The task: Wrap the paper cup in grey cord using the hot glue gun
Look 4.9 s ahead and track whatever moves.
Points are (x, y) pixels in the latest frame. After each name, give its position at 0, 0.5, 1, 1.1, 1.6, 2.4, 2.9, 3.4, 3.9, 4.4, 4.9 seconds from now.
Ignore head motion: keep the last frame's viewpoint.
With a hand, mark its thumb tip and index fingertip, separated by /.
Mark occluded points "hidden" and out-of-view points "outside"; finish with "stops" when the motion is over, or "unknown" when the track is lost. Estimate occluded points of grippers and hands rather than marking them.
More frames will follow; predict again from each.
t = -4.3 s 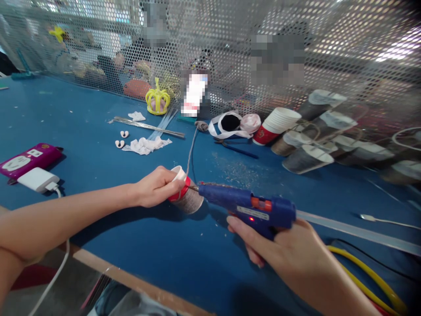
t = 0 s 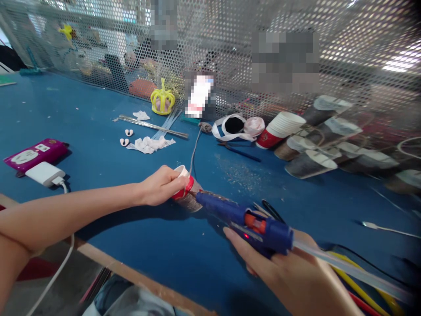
red paper cup partly wrapped in grey cord: (187, 190) (188, 190) (190, 191) (189, 191) (190, 193) (191, 196) (193, 201) (194, 202) (195, 211) stops
blue hot glue gun: hidden (240, 230) (252, 213) (251, 210) (244, 200) (270, 176) (279, 186) stops
grey cord: (195, 151) (194, 151) (196, 151) (195, 151) (202, 154) (201, 153) (201, 152) (224, 170) (219, 167) (212, 160) (206, 155)
left hand: (187, 179)/(180, 196) (187, 178)/(177, 194) (188, 179)/(179, 197) (188, 179)/(178, 197) (188, 181)/(173, 196) (189, 186)/(173, 199) (191, 191)/(174, 203) (194, 182)/(184, 199) (194, 191)/(179, 209) (193, 197)/(172, 211) (191, 193)/(172, 211)

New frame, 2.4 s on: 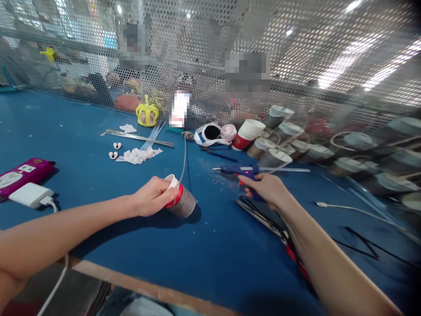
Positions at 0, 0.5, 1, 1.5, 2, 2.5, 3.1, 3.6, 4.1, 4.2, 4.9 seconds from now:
red paper cup partly wrapped in grey cord: (180, 198) (182, 202) (183, 204) (184, 211) (185, 213) (186, 212) (187, 206) (187, 197) (185, 206) (183, 200) (182, 197)
blue hot glue gun: (243, 174) (244, 180) (244, 180) (244, 180) (244, 180) (244, 180) (244, 180) (244, 180) (244, 180) (244, 180) (253, 168)
grey cord: (185, 160) (185, 159) (204, 172) (201, 170) (195, 165) (189, 161) (191, 161) (194, 160) (188, 162) (188, 160) (188, 158)
left hand: (177, 189)/(165, 203) (179, 194)/(165, 207) (182, 186)/(174, 203) (182, 194)/(170, 211) (181, 198)/(164, 214) (179, 195)/(165, 214) (179, 194)/(168, 212) (184, 188)/(183, 199) (188, 192)/(177, 205) (185, 189)/(176, 203) (184, 186)/(174, 201)
right hand: (239, 176)/(247, 185) (185, 170)/(178, 182) (201, 165)/(200, 171) (192, 170)/(195, 180) (186, 177)/(189, 187) (179, 183)/(182, 190) (190, 170)/(183, 182) (187, 211)/(185, 182) (200, 193)/(196, 185) (234, 169)/(231, 176) (252, 181)/(252, 178)

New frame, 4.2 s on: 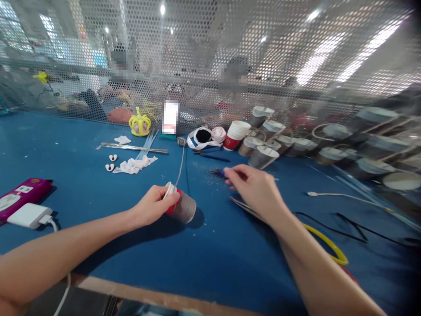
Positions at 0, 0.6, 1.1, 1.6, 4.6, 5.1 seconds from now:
blue hot glue gun: (229, 175) (242, 167) (227, 187) hidden (222, 199) (223, 204)
left hand: (181, 193)/(174, 207) (180, 190)/(172, 206) (175, 185)/(174, 201) (176, 185)/(182, 199) (176, 193)/(174, 208) (176, 192)/(177, 205)
right hand: (225, 169)/(224, 176) (245, 179)/(244, 176) (219, 200)/(219, 200) unknown

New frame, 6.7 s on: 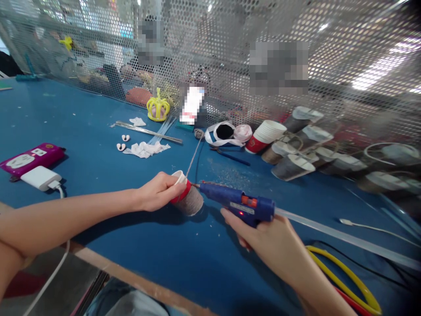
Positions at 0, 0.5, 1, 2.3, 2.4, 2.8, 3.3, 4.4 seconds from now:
red paper cup partly wrapped in grey cord: (187, 196) (187, 196) (187, 196) (192, 210) (193, 212) (195, 217) (196, 219) (194, 221)
blue hot glue gun: (241, 204) (241, 191) (250, 176) (261, 183) stops
grey cord: (193, 157) (194, 156) (194, 157) (222, 166) (221, 166) (209, 168) (203, 165) (198, 161)
left hand: (185, 184)/(176, 201) (185, 184)/(178, 201) (186, 185)/(177, 202) (192, 192)/(176, 209) (191, 193)/(175, 210) (188, 199)/(173, 217) (188, 202)/(170, 218) (184, 207)/(165, 218)
right hand: (234, 224)/(219, 216) (222, 201)/(227, 213) (242, 177)/(252, 189) (222, 168)/(220, 176) (220, 170)/(218, 177) (212, 175)/(211, 183) (205, 181)/(203, 189) (190, 187)/(192, 198)

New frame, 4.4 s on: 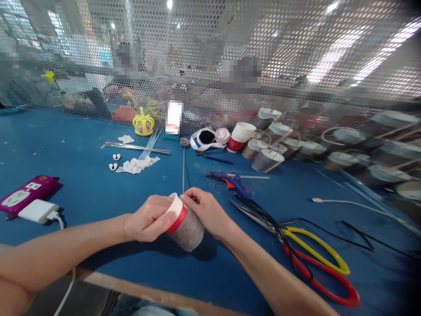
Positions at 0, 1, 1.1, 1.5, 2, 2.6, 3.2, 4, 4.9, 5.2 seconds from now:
red paper cup partly wrapped in grey cord: (184, 225) (181, 211) (182, 212) (178, 203) stops
blue hot glue gun: (232, 182) (232, 182) (232, 182) (232, 181) (232, 173) (227, 203) (219, 215) (219, 218) (221, 207) (223, 208)
left hand: (174, 214)/(159, 227) (184, 197)/(173, 211) (184, 197)/(170, 210) (177, 190)/(168, 205) (177, 190)/(169, 206) (174, 188)/(171, 203) (174, 187)/(177, 201) (176, 186)/(180, 201) (174, 188)/(174, 204) (175, 189)/(173, 205)
right hand: (180, 195)/(183, 204) (192, 195)/(173, 187) (190, 196)/(171, 188) (232, 176)/(232, 178) (236, 182)/(237, 178) (211, 214)/(224, 226) (206, 218)/(215, 228) (205, 220)/(215, 230) (211, 212)/(211, 221) (212, 212)/(212, 220)

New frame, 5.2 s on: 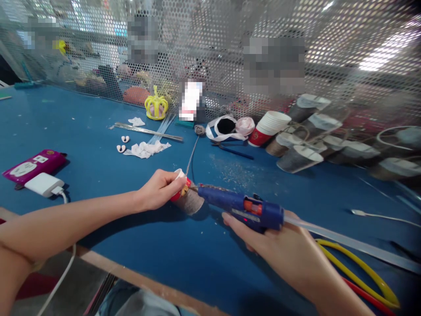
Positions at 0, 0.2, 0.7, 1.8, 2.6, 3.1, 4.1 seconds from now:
blue hot glue gun: (245, 208) (243, 205) (239, 202) (243, 207) (242, 212) (238, 217) (235, 222)
right hand: (230, 210)/(229, 220) (231, 207)/(227, 215) (233, 214)/(220, 211) (230, 208)/(230, 221) (228, 214)/(234, 228) (222, 218)/(234, 232) (220, 222)/(233, 238)

